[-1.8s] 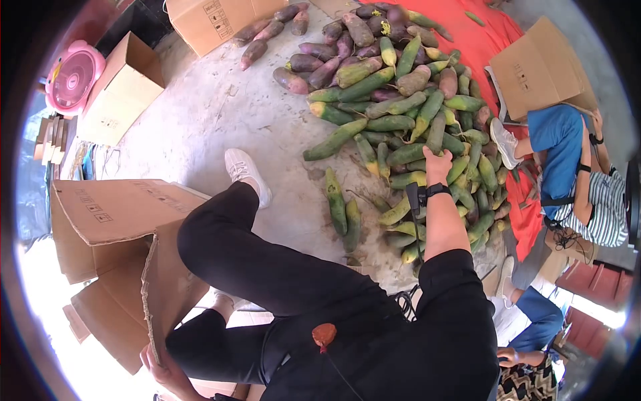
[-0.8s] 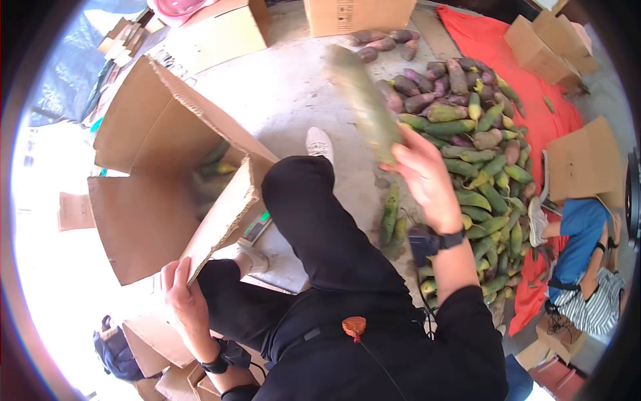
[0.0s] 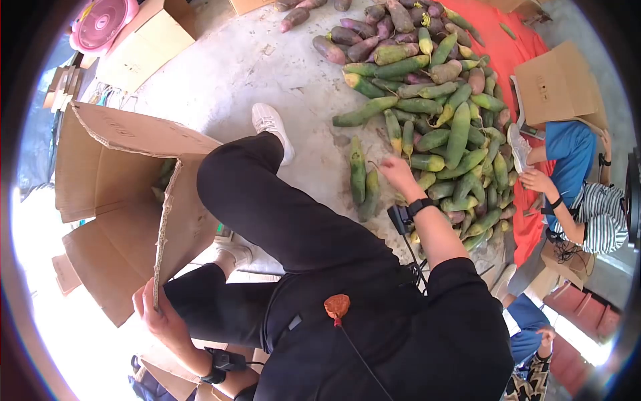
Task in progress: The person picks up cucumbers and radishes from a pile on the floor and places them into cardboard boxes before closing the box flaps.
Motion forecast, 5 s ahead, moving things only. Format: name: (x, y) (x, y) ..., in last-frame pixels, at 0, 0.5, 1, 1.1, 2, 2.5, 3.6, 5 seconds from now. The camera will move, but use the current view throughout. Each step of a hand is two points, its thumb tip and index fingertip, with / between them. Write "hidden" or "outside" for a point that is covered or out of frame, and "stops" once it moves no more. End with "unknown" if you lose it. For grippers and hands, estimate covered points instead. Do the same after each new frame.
green radish with a pale end: (371, 194) (371, 194) (365, 185) (365, 185) (53, 130) hidden hidden hidden
thick green radish: (458, 135) (458, 135) (458, 135) (458, 135) (458, 135) (458, 135) (444, 138) hidden
right hand: (377, 166)/(379, 160) (378, 182)/(388, 175) (362, 186)/(372, 178) (360, 188)/(370, 178) (104, 122)/(138, 14) (323, 127)/(327, 118) (428, 135)/(421, 140) (285, 133)/(284, 112)

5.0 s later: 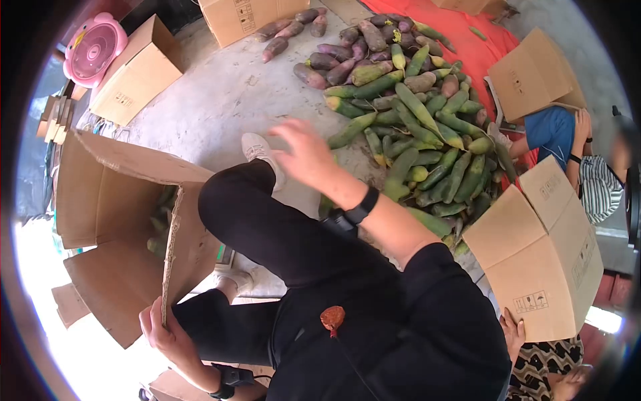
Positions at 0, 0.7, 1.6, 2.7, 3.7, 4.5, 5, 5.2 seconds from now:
long light green radish: (417, 108) (417, 108) (417, 108) (274, 101) hidden hidden hidden hidden
yellowish green radish: (386, 190) (386, 190) (386, 190) (386, 190) (386, 190) (372, 211) (348, 192) (295, 160)
left hand: (165, 309)/(160, 298) (167, 307)/(162, 297) (168, 313)/(160, 299) (165, 290)/(161, 285) (163, 307)/(157, 295) stops
right hand: (276, 154)/(274, 135) (393, 182)/(398, 178) (303, 160)/(308, 155) (292, 132)/(294, 139) (267, 93)/(265, 85) (388, 216)/(382, 200) (365, 212)/(364, 205) (317, 178)/(309, 156)

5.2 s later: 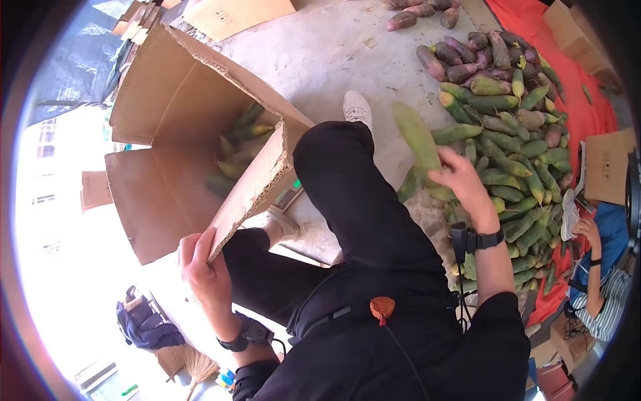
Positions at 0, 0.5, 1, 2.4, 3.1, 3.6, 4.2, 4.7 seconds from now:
yellowish green radish: (421, 148) (209, 109) hidden hidden hidden hidden hidden hidden
long green radish with a yellow tip: (461, 192) (461, 192) (451, 192) (428, 41) (252, 125) hidden hidden hidden
long green radish: (503, 158) (503, 158) (503, 158) (503, 158) (503, 158) (503, 158) (495, 157) (479, 132)
right hand: (430, 174)/(428, 148) (257, 114)/(273, 67) (477, 184)/(478, 191) (525, 90)/(548, 62) (407, 141)/(412, 124) (474, 215)/(475, 207) (496, 172)/(510, 172) (500, 160)/(501, 160)

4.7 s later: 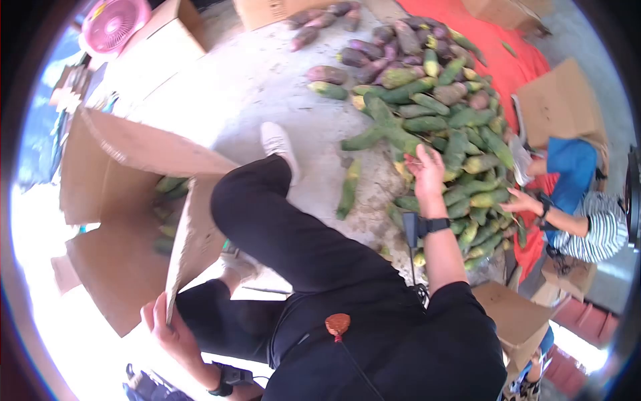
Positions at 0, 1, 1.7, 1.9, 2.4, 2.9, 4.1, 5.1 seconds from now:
open cardboard box with printed symbols: hidden outside outside outside outside outside (171, 391) (73, 292)
long green radish: (393, 125) (156, 199) (156, 199) (156, 199) (156, 199) hidden hidden hidden
left hand: (170, 305)/(163, 295) (163, 309)/(154, 296) (147, 324)/(131, 313) (146, 326)/(128, 315) (144, 322)/(129, 312) (131, 330)/(112, 325) outside (90, 280)/(93, 280)
right hand: (420, 146)/(423, 145) (332, 145)/(331, 138) (371, 208)/(372, 205) (370, 209)/(371, 206) (363, 202)/(362, 199) (177, 117)/(182, 109) (126, 150)/(124, 120) (125, 162)/(121, 131)

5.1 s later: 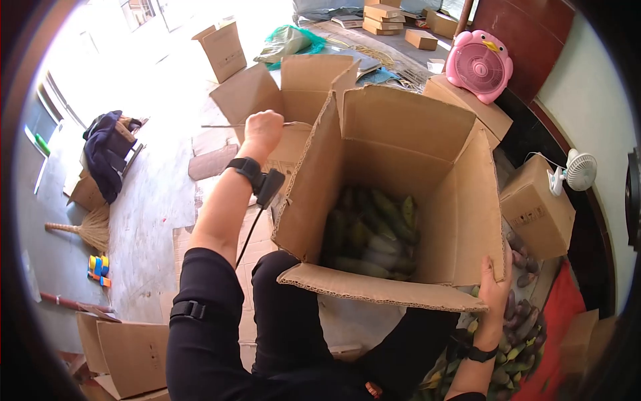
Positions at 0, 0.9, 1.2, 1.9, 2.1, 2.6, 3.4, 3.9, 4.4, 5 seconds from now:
large open cardboard box: (391, 195) (391, 195) (391, 195) (392, 195) (385, 192) (271, 185) (178, 372) (188, 379) (227, 351) (227, 351)
open cardboard box with printed symbols: (280, 110) (275, 98) (321, 81) (314, 115) (314, 115) (314, 115) (314, 115) (314, 115) (314, 115) (335, 108)
left hand: (276, 124)/(274, 126) (303, 118)/(303, 104) (289, 138)/(295, 125) (305, 166)/(291, 170) (296, 156)/(286, 161) (157, 203)/(162, 209) (143, 396)/(138, 396) (133, 378)/(127, 376) (249, 148)/(244, 125) (325, 102)/(327, 99)
right hand: (487, 255)/(500, 237) (489, 257)/(502, 236) (490, 258)/(502, 236) (492, 220)/(493, 226) (481, 203)/(481, 208) (349, 174)/(373, 178) (210, 400)/(222, 400) (269, 280)/(276, 287) (384, 258)/(380, 263) (396, 258)/(396, 255)

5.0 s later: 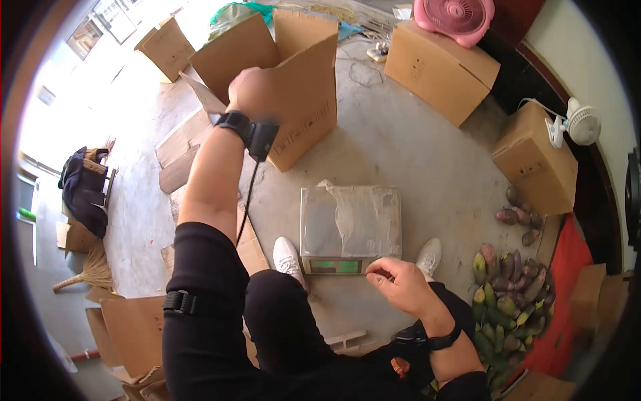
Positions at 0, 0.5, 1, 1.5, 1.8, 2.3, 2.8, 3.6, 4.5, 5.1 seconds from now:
open cardboard box with printed symbols: (278, 88) (326, 116) (361, 160) (362, 211) (378, 257) (401, 261) stops
mottled green radish: hidden hidden hidden hidden hidden (435, 344) (435, 344) (434, 329) (482, 319) hidden
left hand: (261, 88)/(264, 82) (274, 60)/(272, 50) (303, 118)/(295, 111) (298, 291)/(296, 286) (295, 338)/(305, 334) (311, 352)/(315, 348) (329, 359)/(345, 347) (334, 358)/(349, 349) (345, 359)/(356, 355) (347, 358)/(354, 355)
right hand: (372, 277)/(372, 271) (375, 281)/(376, 275) (408, 266)/(410, 259) (492, 250)/(492, 235) (507, 292)/(506, 278) (479, 330)/(480, 323) (426, 354)/(424, 353) (413, 332)/(419, 332) (470, 367)/(517, 354) (489, 343)/(502, 341)

